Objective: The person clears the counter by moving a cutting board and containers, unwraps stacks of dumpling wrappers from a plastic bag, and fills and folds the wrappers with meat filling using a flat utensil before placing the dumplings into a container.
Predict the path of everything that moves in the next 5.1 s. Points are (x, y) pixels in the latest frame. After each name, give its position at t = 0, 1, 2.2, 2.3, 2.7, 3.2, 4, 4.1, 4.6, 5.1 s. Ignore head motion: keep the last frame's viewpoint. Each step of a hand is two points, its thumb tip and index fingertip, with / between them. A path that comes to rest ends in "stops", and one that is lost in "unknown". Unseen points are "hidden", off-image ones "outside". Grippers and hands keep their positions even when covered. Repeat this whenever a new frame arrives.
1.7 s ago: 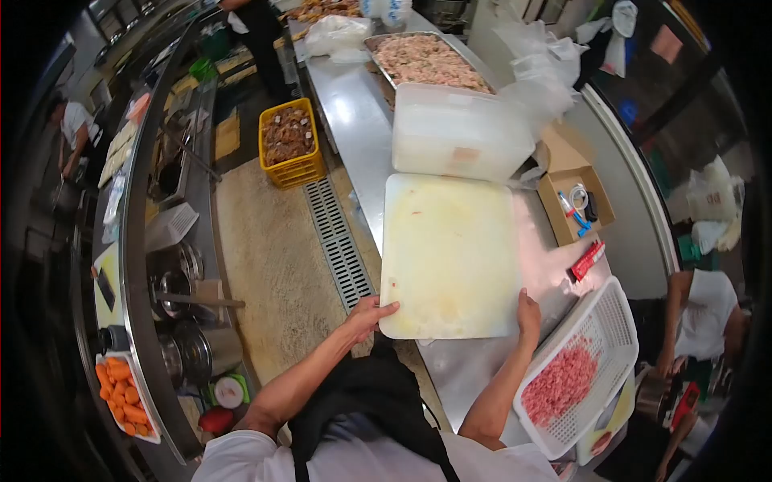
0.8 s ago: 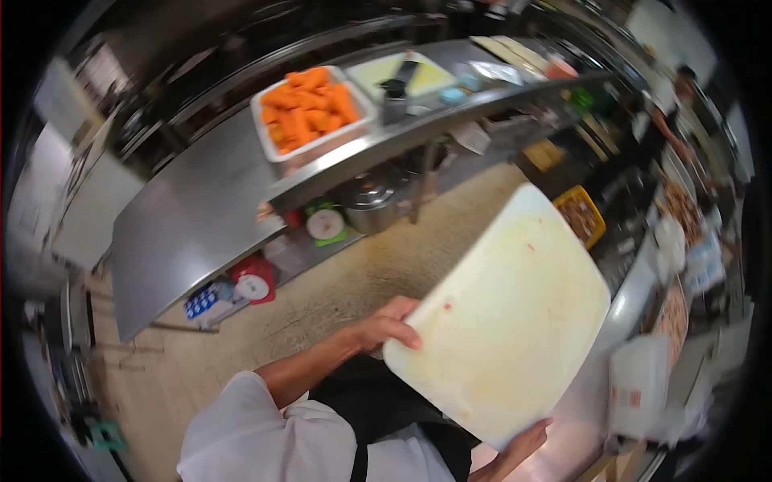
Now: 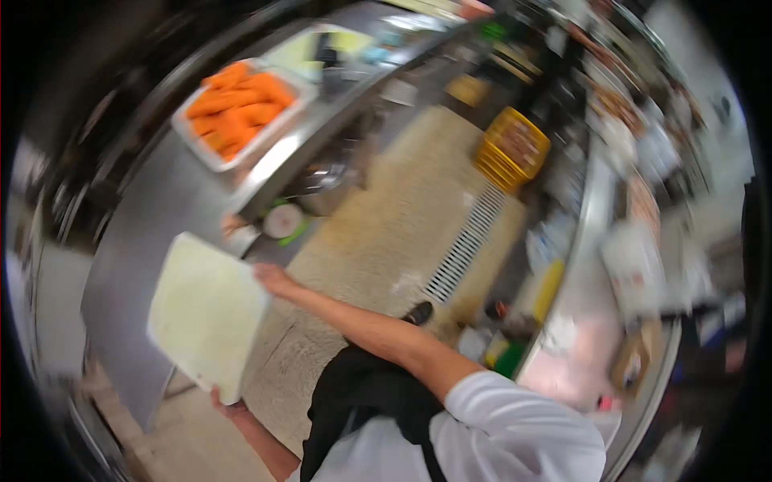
white cutting board: (206, 316) hidden hidden hidden (194, 266) (194, 266) (194, 266) (194, 266) hidden hidden
white cleaning cloth: (558, 334) (594, 340) (611, 342) (611, 342) (611, 342) hidden hidden hidden hidden hidden
stack of translucent plastic containers: (635, 271) (635, 271) (635, 271) (635, 270) (626, 286) (620, 321) stops
left hand: (214, 387)/(210, 371) (501, 220)/(503, 217) (642, 205)/(644, 206) (650, 218)/(655, 217) (636, 230)/(640, 244) (627, 209)/(628, 225) (615, 169)/(614, 179) (612, 167)/(611, 176) (606, 160)/(608, 167) (620, 136)/(626, 136)
right hand: (250, 272)/(251, 267) (584, 354)/(592, 348) (641, 252)/(639, 268) (642, 249)/(640, 268) (635, 244)/(631, 270) (624, 279)/(628, 297) (631, 239)/(640, 244) (618, 217)/(621, 222) (605, 195)/(603, 200) (613, 182)/(612, 185)

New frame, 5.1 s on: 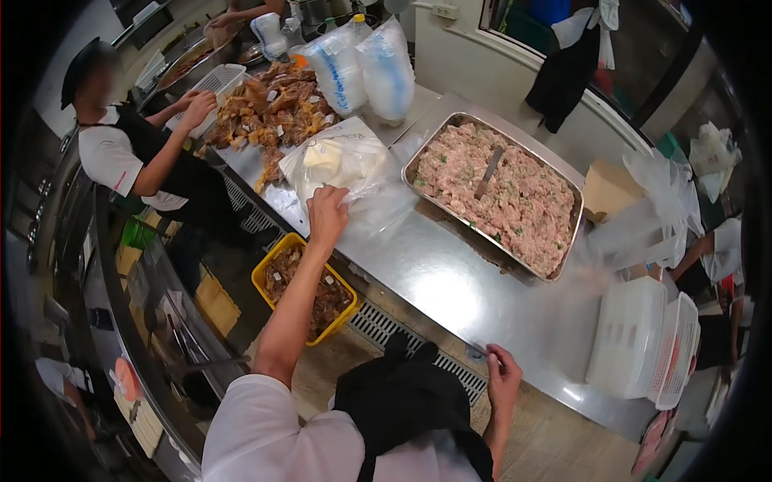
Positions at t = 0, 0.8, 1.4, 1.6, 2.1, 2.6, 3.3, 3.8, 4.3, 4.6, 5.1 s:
left hand: (346, 207)/(346, 187) (330, 211)/(332, 206) (345, 205)/(343, 198) (341, 205)/(341, 197) (341, 194)/(341, 192) (346, 175)/(353, 170) (349, 182)/(350, 181) (349, 180)/(350, 178) (346, 182)/(348, 181) (347, 187)/(350, 184) (354, 195)/(362, 190)
right hand: (495, 352)/(494, 344) (367, 207)/(367, 204) (351, 204)/(352, 203) (346, 201)/(348, 202) (356, 196)/(361, 190) (358, 194)/(363, 188) (351, 193)/(357, 191) (350, 190)/(357, 191) (354, 190)/(361, 191) (356, 199)/(363, 196) (361, 206)/(367, 200)

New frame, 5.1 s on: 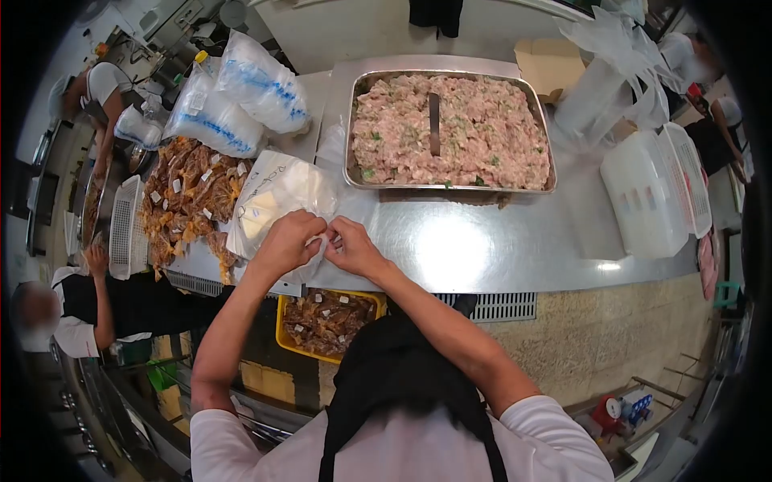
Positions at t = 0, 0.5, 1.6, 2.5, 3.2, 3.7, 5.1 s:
clear plastic bag of wrappers: (286, 200) (285, 201) (286, 203) (283, 204) (290, 216) stops
left hand: (316, 243)/(320, 233) (317, 247)/(316, 236) (309, 240)/(303, 235) (313, 235)/(312, 230) (359, 353)/(352, 359) (380, 344)/(375, 339) (499, 356)/(499, 351)
right hand: (329, 244)/(331, 234) (328, 247)/(327, 235) (322, 237)/(323, 228) (330, 231)/(328, 228) (407, 312)/(408, 316) (462, 311)/(456, 319) (520, 368)/(512, 356)

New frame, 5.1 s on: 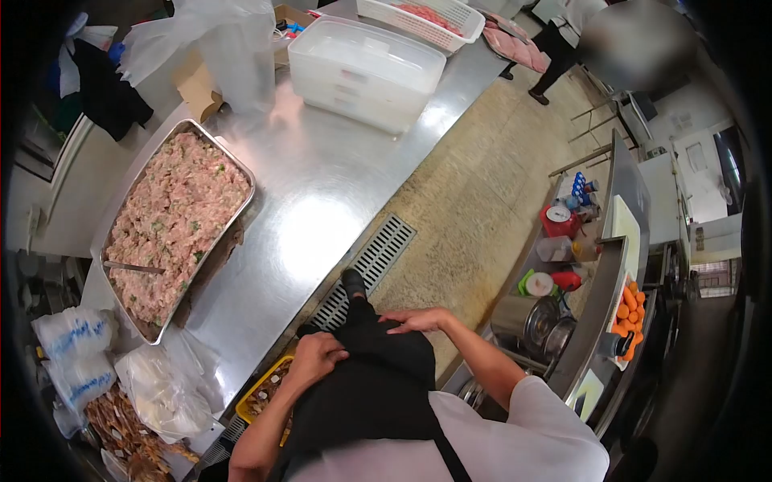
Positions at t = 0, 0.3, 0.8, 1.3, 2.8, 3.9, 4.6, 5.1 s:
left hand: (346, 355)/(342, 350) (383, 346)/(378, 340) (268, 343)/(269, 335) (295, 396)/(295, 390) (170, 408)/(166, 405) (174, 416)/(166, 411) (181, 420)/(177, 417) (178, 421)/(173, 415)
right hand: (386, 334)/(377, 326) (426, 355)/(413, 335) (407, 330)/(395, 322) (323, 357)/(321, 353) (196, 390)/(193, 389) (177, 399)/(172, 396) (177, 412)/(176, 409) (177, 413)/(169, 407)

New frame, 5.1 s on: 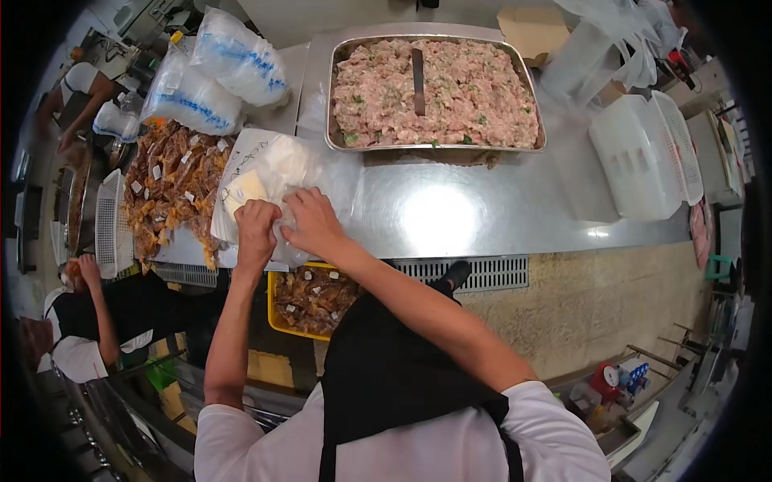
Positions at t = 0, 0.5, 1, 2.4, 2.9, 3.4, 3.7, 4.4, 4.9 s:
stack of yellow square dumpling wrappers: (244, 193) (244, 193) (244, 193) (244, 193) (244, 193) (244, 193) (234, 206) (245, 214) (464, 222)
left hand: (272, 224)/(278, 214) (278, 210)/(279, 211) (270, 198)/(273, 209) (259, 213)/(261, 197) (223, 218)/(218, 212) (236, 228)/(225, 209) (228, 229)/(209, 203) (211, 234)/(218, 219) (284, 227)/(283, 213)
right hand: (289, 217)/(288, 206) (279, 214)/(282, 206) (275, 196)/(284, 191) (288, 192)/(289, 180) (325, 203)/(323, 196) (260, 222)/(262, 202) (231, 223)/(244, 189) (236, 226)/(264, 186) (456, 241)/(472, 207)

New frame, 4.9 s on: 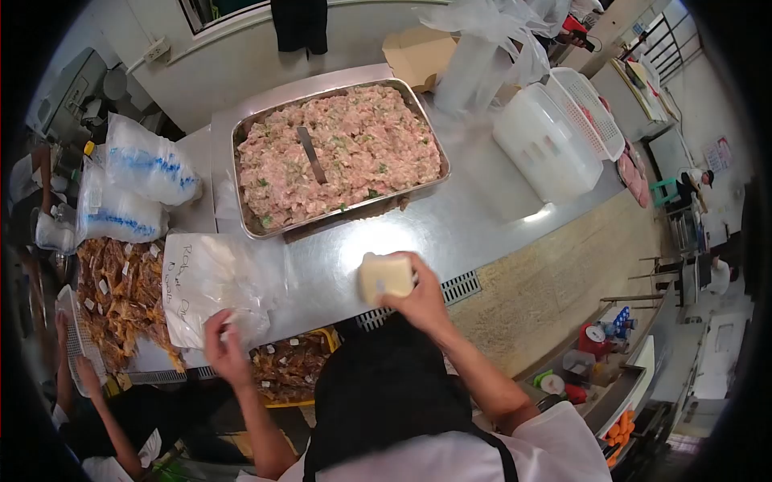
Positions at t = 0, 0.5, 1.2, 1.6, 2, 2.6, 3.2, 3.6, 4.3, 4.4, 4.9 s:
stack of yellow square dumpling wrappers: (386, 278) (420, 241) (407, 250) (407, 242) (412, 243) (404, 242) (410, 242) (400, 245) (410, 229) (402, 233) (492, 296)
clear plastic wrapping sheet: (386, 278) (410, 244) (395, 256) (401, 244) (409, 236) (392, 255) (409, 255) (398, 262) (392, 271) stops
left hand: (232, 328)/(227, 316) (397, 274)/(394, 253) (384, 258)/(373, 245) (398, 247)/(391, 239) (403, 253)/(400, 243) (384, 266)/(382, 253) (400, 298)/(406, 281) (386, 298)/(398, 279) (411, 241)/(410, 233) (414, 244)/(402, 230) (485, 309)/(489, 278)
right hand: (384, 298)/(390, 262) (437, 251)/(436, 221) (421, 272)/(420, 225) (415, 268)/(415, 217) (423, 209)/(423, 205) (415, 237)/(418, 224) (487, 225)/(478, 217) (410, 270)/(395, 222) (408, 253)/(418, 200) (404, 261)/(425, 204) (527, 310)/(502, 288)

